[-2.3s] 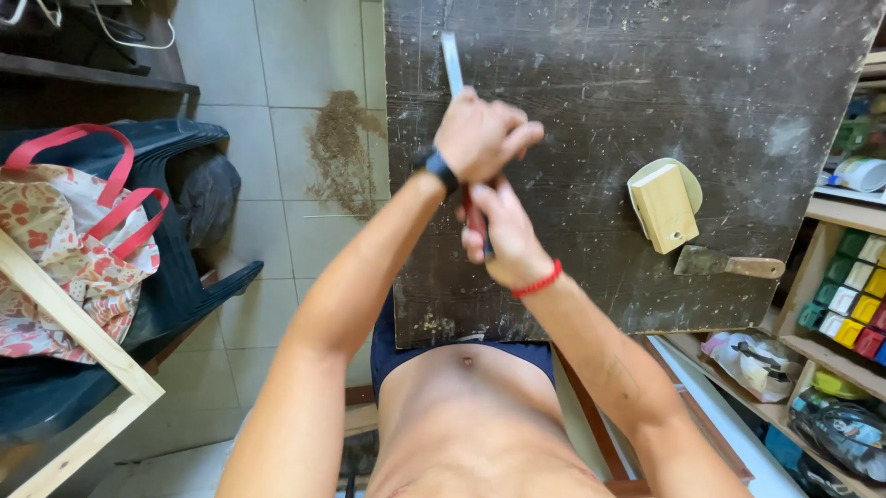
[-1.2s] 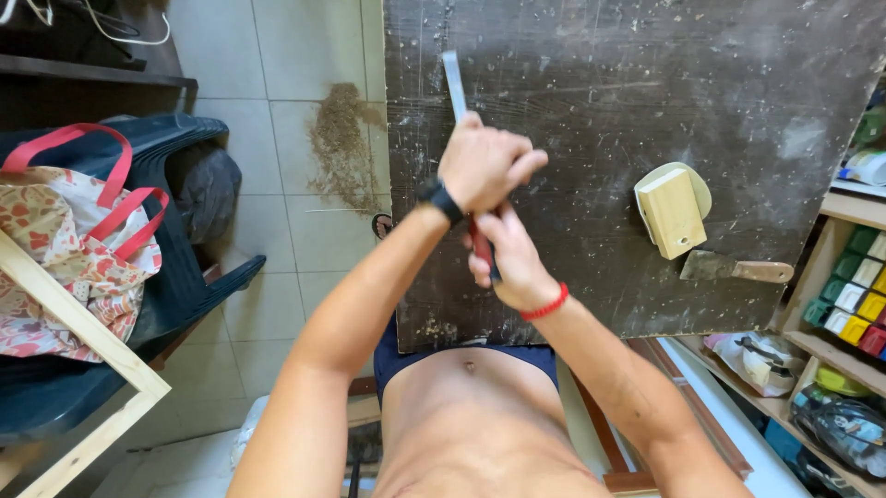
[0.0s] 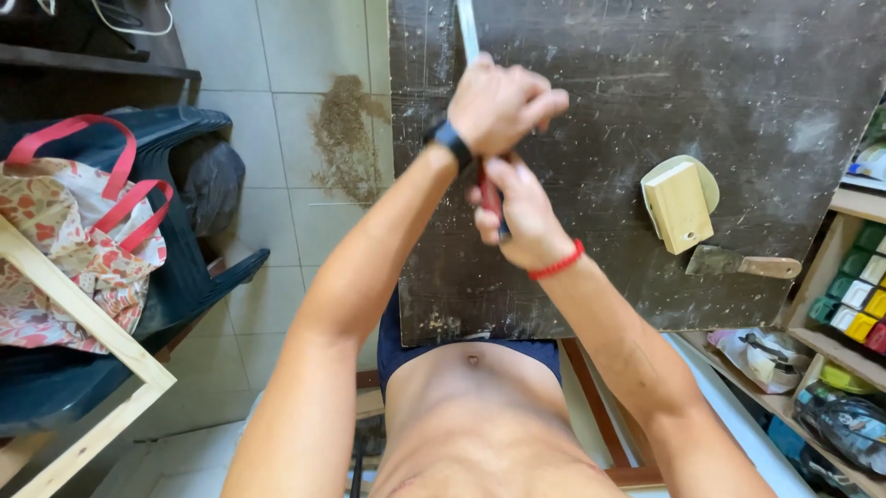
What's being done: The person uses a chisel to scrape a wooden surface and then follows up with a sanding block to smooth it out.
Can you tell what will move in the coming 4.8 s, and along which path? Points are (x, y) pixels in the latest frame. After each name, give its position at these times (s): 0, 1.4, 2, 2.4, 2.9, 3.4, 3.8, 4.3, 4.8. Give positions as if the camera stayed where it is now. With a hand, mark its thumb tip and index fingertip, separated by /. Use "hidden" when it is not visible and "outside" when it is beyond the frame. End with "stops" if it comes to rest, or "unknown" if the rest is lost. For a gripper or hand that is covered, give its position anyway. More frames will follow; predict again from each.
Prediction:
chisel with red and blue handle: (482, 118) (483, 109) (470, 121) (470, 124) (469, 154) (467, 148) (463, 183) (460, 166) (455, 155)
left hand: (566, 94)/(534, 129) (564, 81)/(534, 118) (556, 109)/(527, 132) (552, 114)/(524, 138) (548, 136)/(522, 163) (546, 140)/(521, 163) (539, 165)/(515, 188) (538, 153)/(512, 176) (538, 148)/(512, 172)
right hand: (487, 157)/(482, 157) (488, 152)/(486, 153) (478, 175)/(473, 161) (475, 177)/(471, 168) (474, 201)/(472, 195) (474, 203)/(469, 192) (468, 225)/(463, 217) (465, 212)/(461, 202) (461, 211)/(456, 203)

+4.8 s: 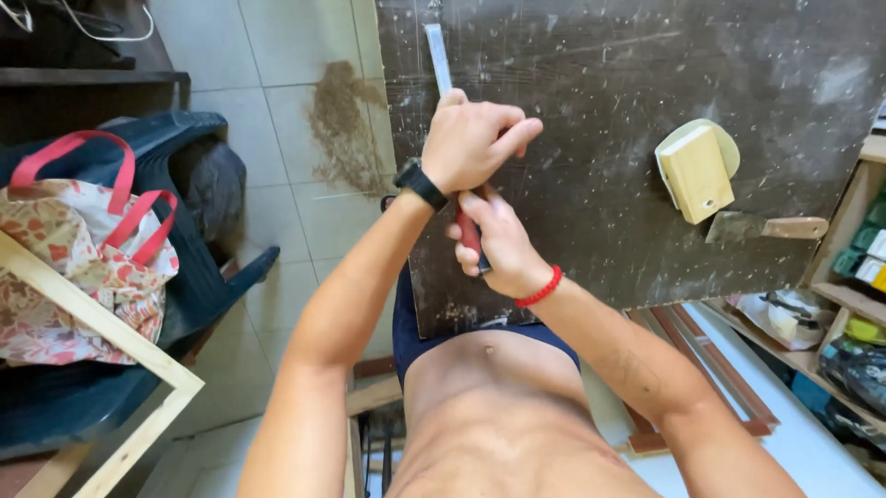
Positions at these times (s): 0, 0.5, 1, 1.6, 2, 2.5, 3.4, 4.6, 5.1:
chisel with red and blue handle: (455, 147) (458, 148) (469, 155) (465, 141) (478, 170) (470, 124) (747, 214) (693, 227) (741, 206)
left hand: (542, 133)/(516, 159) (544, 135)/(518, 163) (549, 136)/(523, 166) (554, 124)/(528, 153) (558, 140)/(530, 170) (555, 104)/(529, 143) (431, 79)/(388, 34) outside (394, 132)/(369, 101)
right hand: (466, 204)/(461, 195) (468, 206)/(463, 194) (477, 201)/(474, 194) (478, 194)/(470, 185) (485, 208)/(478, 198) (481, 178)/(480, 185) (719, 272)/(696, 250) (692, 290)/(673, 260) (735, 281)/(713, 249)

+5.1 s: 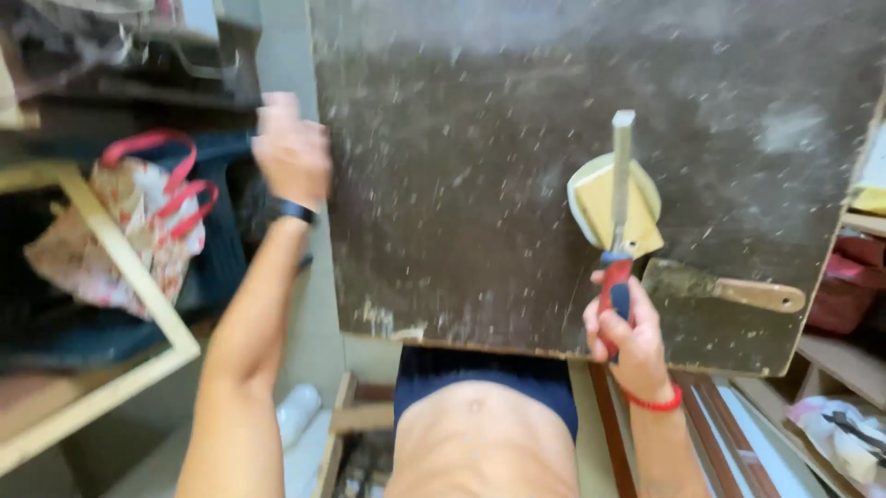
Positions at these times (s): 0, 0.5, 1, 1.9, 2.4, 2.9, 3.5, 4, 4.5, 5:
chisel with red and blue handle: (617, 235) (565, 259) (570, 324) (434, 434) (432, 417) (440, 420) (425, 411) (418, 410) (348, 338) (312, 391)
left hand: (318, 133)/(297, 104) (316, 208)/(280, 180) (245, 272)/(218, 254) (322, 403)/(322, 386) (424, 430)/(434, 410) (424, 437)/(442, 412) (404, 428)/(430, 403) (396, 426)/(421, 391) (364, 364)/(370, 360) (329, 402)/(339, 397)
right hand: (601, 313)/(595, 280) (581, 333)/(553, 305) (570, 380)/(543, 337) (431, 474)/(450, 442) (428, 469)/(442, 436) (437, 470)/(447, 441) (412, 461)/(429, 434) (400, 459)/(426, 427) (489, 332)/(510, 314) unknown

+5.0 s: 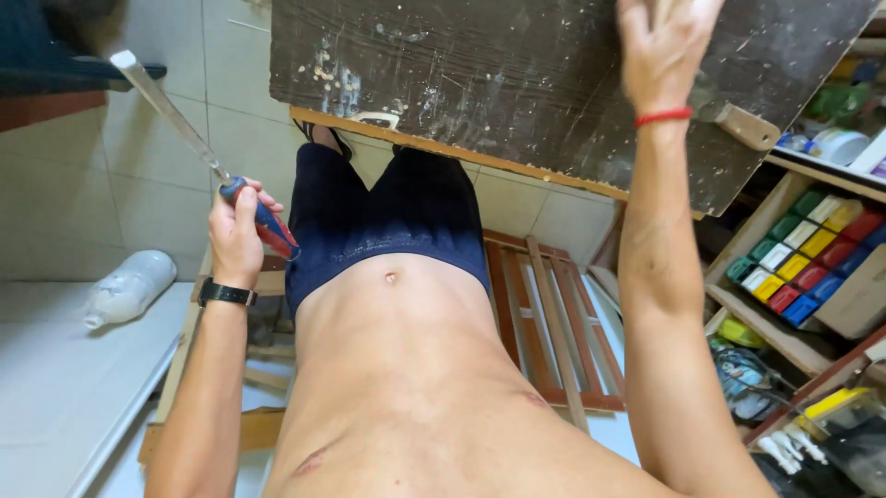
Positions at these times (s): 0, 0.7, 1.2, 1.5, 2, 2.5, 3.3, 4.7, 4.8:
chisel with red and blue handle: (217, 169) (190, 153) (183, 147) (191, 153) (211, 149) (238, 158) (261, 163) stops
wooden sanding block with sandpaper: hidden (446, 111) (448, 115) (454, 103) (447, 84) (447, 84) (453, 87) (454, 92) (438, 84)
left hand: (247, 188)/(260, 188) (205, 173)/(217, 178) (198, 169)/(208, 176) (207, 175)/(216, 179) (223, 173)/(233, 179) (248, 180)/(256, 189) (272, 176)/(282, 188) stops

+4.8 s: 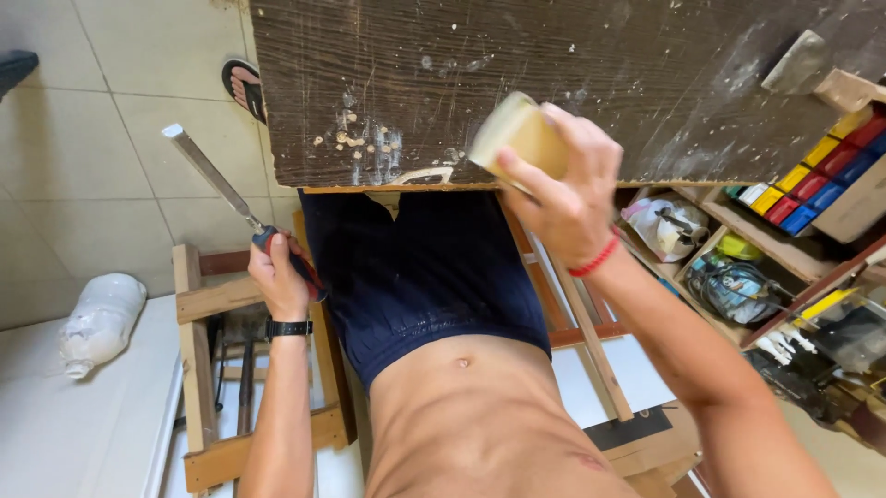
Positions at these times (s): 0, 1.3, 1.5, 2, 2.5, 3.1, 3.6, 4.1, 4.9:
wooden sanding block with sandpaper: (522, 141) (534, 129) (545, 135) (555, 132) (558, 141) (601, 136) (559, 168) (611, 110) (644, 115)
left hand: (275, 234)/(288, 238) (268, 240)/(281, 246) (268, 242)/(280, 244) (268, 243)/(281, 246) (272, 240)/(285, 243) (278, 236)/(292, 240) (271, 237)/(282, 240) (282, 239)/(291, 242) (295, 248)/(304, 248)
right hand: (504, 171)/(504, 160) (517, 150)/(511, 141) (516, 154)/(514, 139) (522, 153)/(525, 137) (521, 168)/(526, 154) (564, 157)/(565, 162) (553, 174)/(551, 166) (593, 122)/(618, 98) (620, 139)/(646, 120)

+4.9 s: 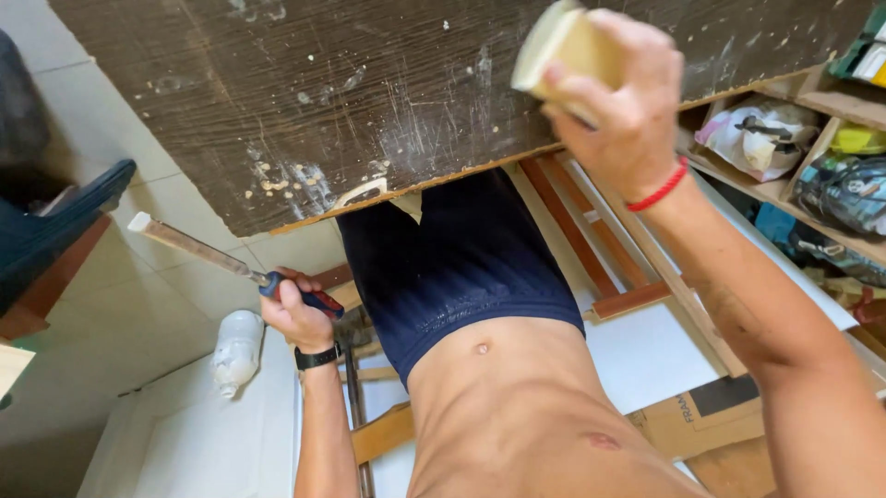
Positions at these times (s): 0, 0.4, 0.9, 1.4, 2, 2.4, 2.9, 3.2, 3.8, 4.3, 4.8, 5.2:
chisel with red and blue handle: (252, 274) (407, 237) (507, 214) (510, 226) (521, 246) (521, 235) (529, 224) (530, 231) (520, 222) (522, 228) (538, 237) (782, 159)
wooden sanding block with sandpaper: (570, 58) (698, 39) (711, 75) stops
left hand: (288, 282)/(298, 279) (423, 263)/(433, 254) (532, 251)/(494, 258) (594, 226)/(573, 220) (629, 236)/(591, 226) (636, 227)/(597, 216) (646, 224)/(602, 209) (643, 222)/(598, 209) (627, 220)/(582, 213) (629, 223)/(586, 214) (644, 215)/(597, 212) (595, 150)/(620, 89)
right hand: (549, 94)/(556, 69) (646, 89)/(685, 38) (527, 281)/(511, 251) (523, 299)/(510, 270) (530, 304)/(513, 268) (535, 294)/(519, 258) (542, 289)/(523, 259) (537, 289)/(517, 262) (526, 294)/(508, 275) (528, 292)/(508, 278) (544, 297)/(532, 292) (719, 251)/(698, 219)

